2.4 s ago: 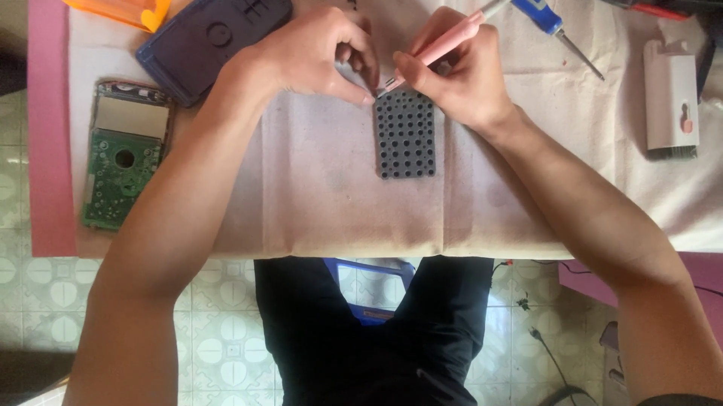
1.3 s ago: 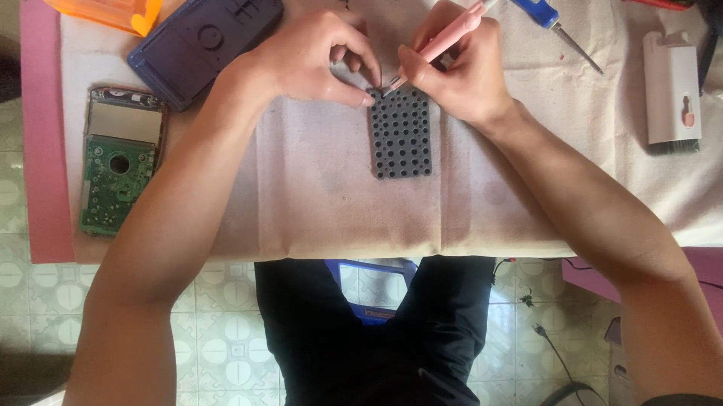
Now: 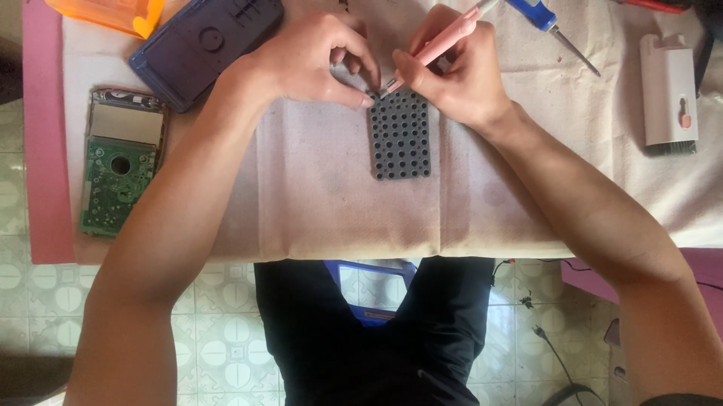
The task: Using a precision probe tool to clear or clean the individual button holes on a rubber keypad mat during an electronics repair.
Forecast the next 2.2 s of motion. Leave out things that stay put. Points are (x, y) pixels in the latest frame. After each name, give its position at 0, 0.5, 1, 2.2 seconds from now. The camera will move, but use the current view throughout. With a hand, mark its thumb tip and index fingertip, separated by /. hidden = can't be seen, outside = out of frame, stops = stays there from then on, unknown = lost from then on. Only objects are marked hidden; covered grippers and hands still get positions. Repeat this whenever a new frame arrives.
right hand: (396, 49)/(403, 71) (395, 48)/(402, 68) (398, 48)/(408, 66) (398, 50)/(412, 58)

